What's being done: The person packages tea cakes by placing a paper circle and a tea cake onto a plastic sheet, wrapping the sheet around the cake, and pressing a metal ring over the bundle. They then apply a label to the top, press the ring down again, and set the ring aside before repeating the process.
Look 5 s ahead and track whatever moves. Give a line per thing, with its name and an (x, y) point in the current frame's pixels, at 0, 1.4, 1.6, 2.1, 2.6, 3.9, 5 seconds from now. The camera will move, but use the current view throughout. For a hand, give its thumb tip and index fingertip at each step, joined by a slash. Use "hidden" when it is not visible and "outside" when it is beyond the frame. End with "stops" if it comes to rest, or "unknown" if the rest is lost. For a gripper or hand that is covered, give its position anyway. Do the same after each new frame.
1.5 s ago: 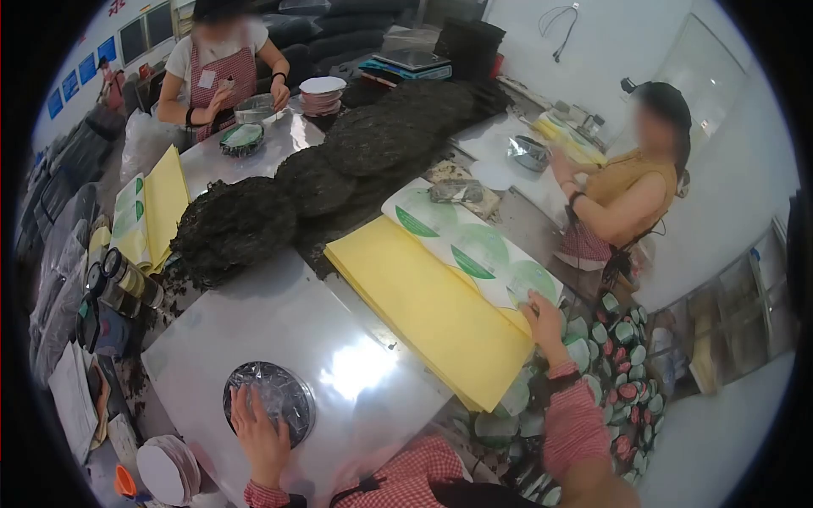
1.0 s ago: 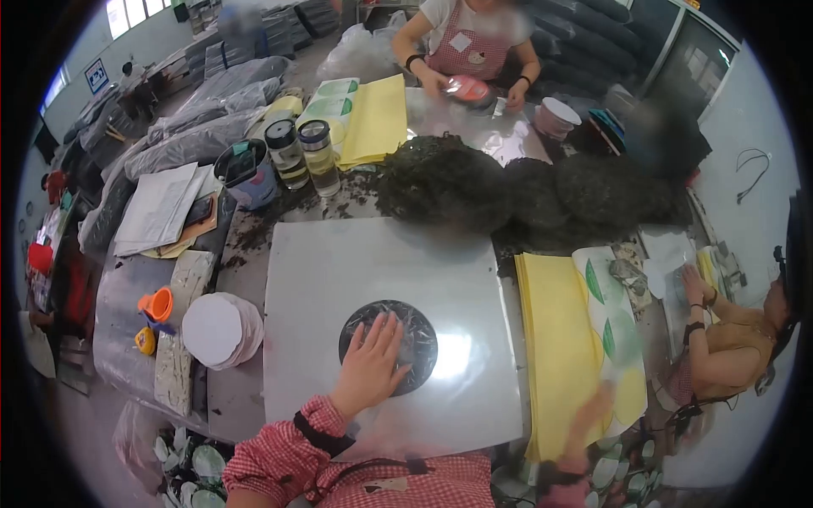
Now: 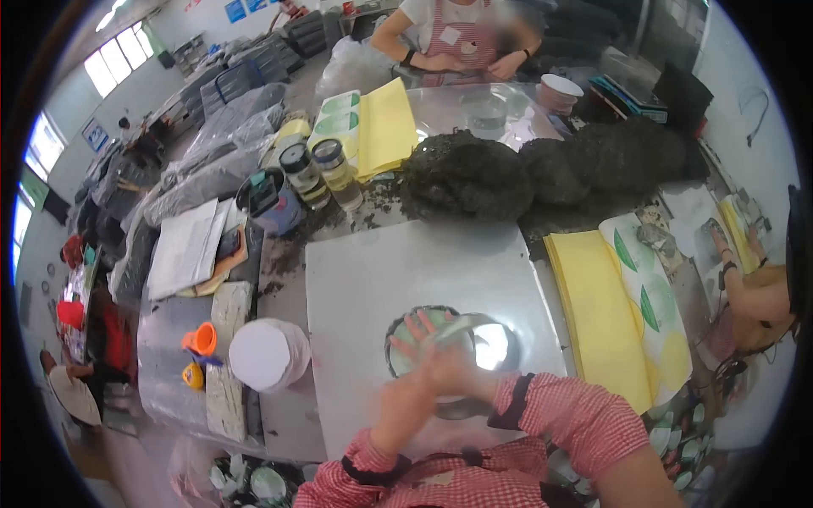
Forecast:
metal ring: (467, 366) (430, 334) stops
dark round tea cake: (467, 175) (467, 175) (467, 175) (462, 171) (436, 310) (432, 331) (432, 331)
clear plastic sheet: (426, 286) (435, 341) (434, 334) (434, 334) (434, 334) (430, 344) (406, 312)
white paper circle: (262, 354) (262, 354) (258, 351) (304, 333) hidden hidden hidden
left hand: (421, 374)/(418, 343) (356, 437)/(353, 425) (284, 377)/(265, 361) (311, 364)/(307, 357) (411, 332)/(389, 301) (337, 360)/(341, 357) (393, 341)/(362, 313)
right hand: (410, 376)/(396, 339) (456, 398)/(458, 364) (509, 477)/(498, 465) (489, 168)/(499, 163) (479, 320)/(485, 299) (543, 346)/(552, 312) (425, 339)/(413, 317)

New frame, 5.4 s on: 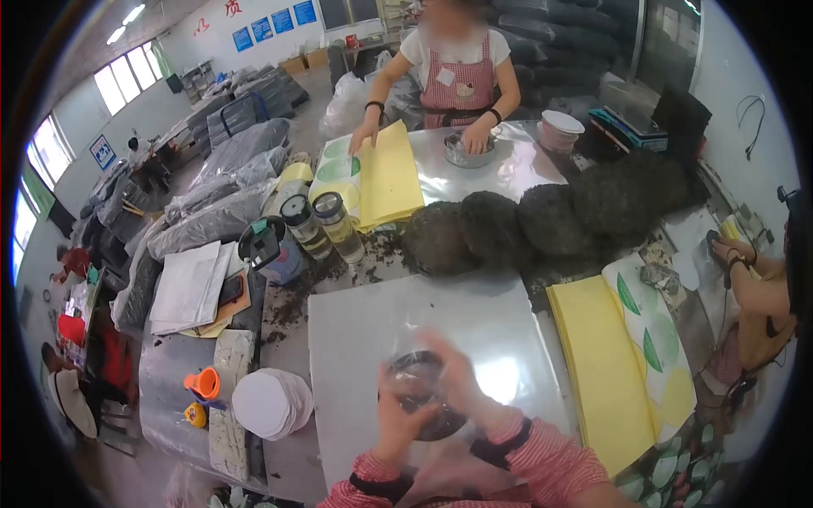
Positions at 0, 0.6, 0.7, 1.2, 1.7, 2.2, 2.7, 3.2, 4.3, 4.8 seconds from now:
metal ring: (424, 395) (424, 395) (424, 395) (424, 395) (424, 395) (424, 395) (412, 426) (451, 460) (432, 480) (416, 430)
dark round tea cake: (424, 395) (428, 401) (429, 403) (429, 403) (429, 403) (428, 406) (424, 418) (385, 465) hidden hidden
clear plastic sheet: (422, 387) (429, 397) (428, 400) (429, 404) (429, 404) (427, 406) (423, 419) (383, 466) hidden hidden
clear plastic sheet: hidden hidden hidden hidden hidden hidden hidden (387, 390) (410, 393) (410, 403)
round green label: (661, 345) (661, 345) (661, 345) (661, 341) (705, 332) (423, 408) (410, 422) (370, 475) hidden hidden
left hand: (433, 401)/(416, 377) (432, 420)/(425, 382) (442, 418)/(425, 383) (445, 418)/(424, 385) (452, 423)/(433, 385) (450, 426)/(434, 393) (384, 424)/(373, 401) (444, 472)/(443, 442) (361, 499)/(356, 493) (359, 494)/(355, 489)
right hand: (429, 362)/(420, 341) (432, 420)/(417, 398) (475, 411)/(467, 393) (649, 361)/(654, 356) (683, 359)/(694, 348) (439, 439)/(431, 394) (406, 451)/(388, 421) (400, 473)/(388, 436) (474, 493)/(478, 482) (443, 463)/(447, 445)

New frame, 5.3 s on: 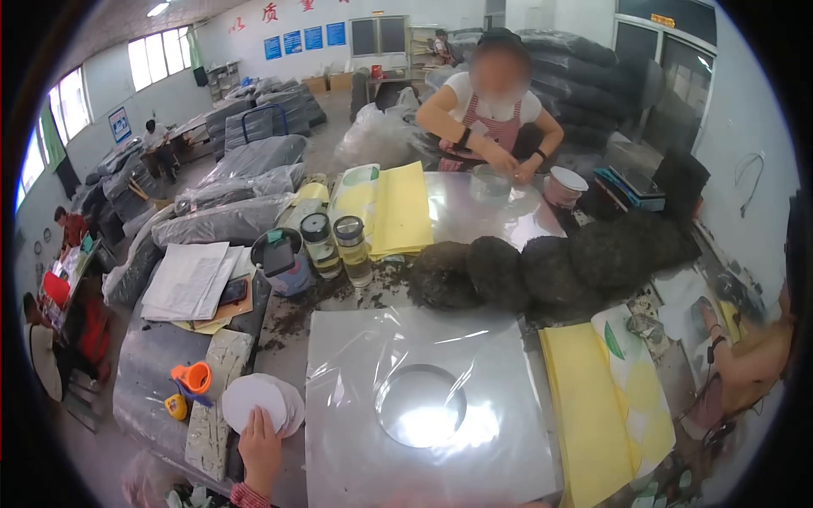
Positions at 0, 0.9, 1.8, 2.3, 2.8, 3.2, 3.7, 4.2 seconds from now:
dark round tea cake: (556, 269) (562, 267) (419, 398) (419, 403) (423, 413) (426, 422) stops
clear plastic sheet: (426, 406) (426, 406) (426, 406) (426, 406) (426, 406) (426, 406) (417, 404) (419, 389)
white paper circle: (254, 404) (278, 407) hidden hidden hidden hidden hidden hidden
left hand: (277, 435)/(262, 412) (304, 441)/(299, 429) (407, 407)/(407, 376) (416, 464)/(406, 435) unknown
right hand: (497, 500)/(493, 485) (611, 265)/(612, 246) (429, 396)/(429, 376) (416, 425)/(417, 395) unknown

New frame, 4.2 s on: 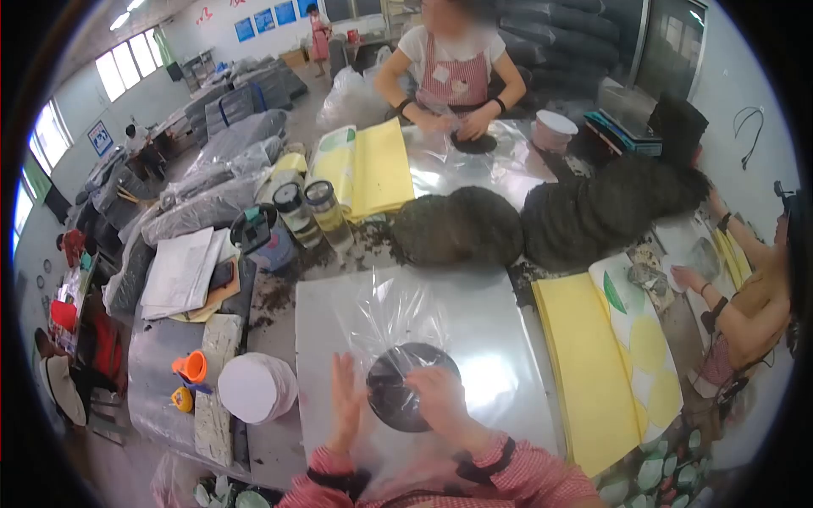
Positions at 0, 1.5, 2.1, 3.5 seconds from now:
metal ring: (414, 387) (414, 387) (414, 387) (464, 424)
clear plastic sheet: (400, 356) (418, 394) (418, 395) (414, 400)
round green label: (621, 290) (621, 290) (623, 270) (410, 399)
left hand: (387, 397)/(341, 356) (440, 412)/(422, 373) (439, 412)/(424, 373) (423, 450)/(418, 420)
right hand: (416, 392)/(407, 375) (510, 359)/(511, 354) (637, 280)/(636, 279) (406, 416)/(418, 373)

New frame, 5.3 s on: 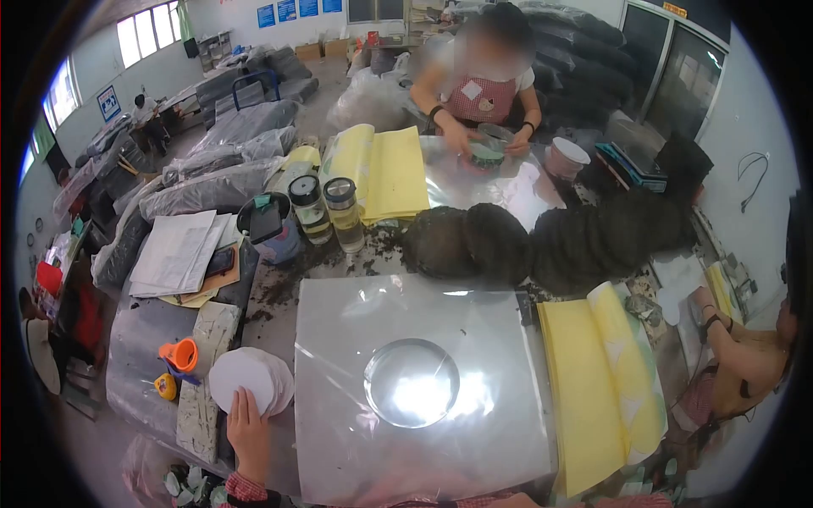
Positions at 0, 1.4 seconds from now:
left hand: (266, 416)/(251, 396) (399, 383)/(399, 348)
right hand: outside/(470, 503) (416, 391)/(420, 350)

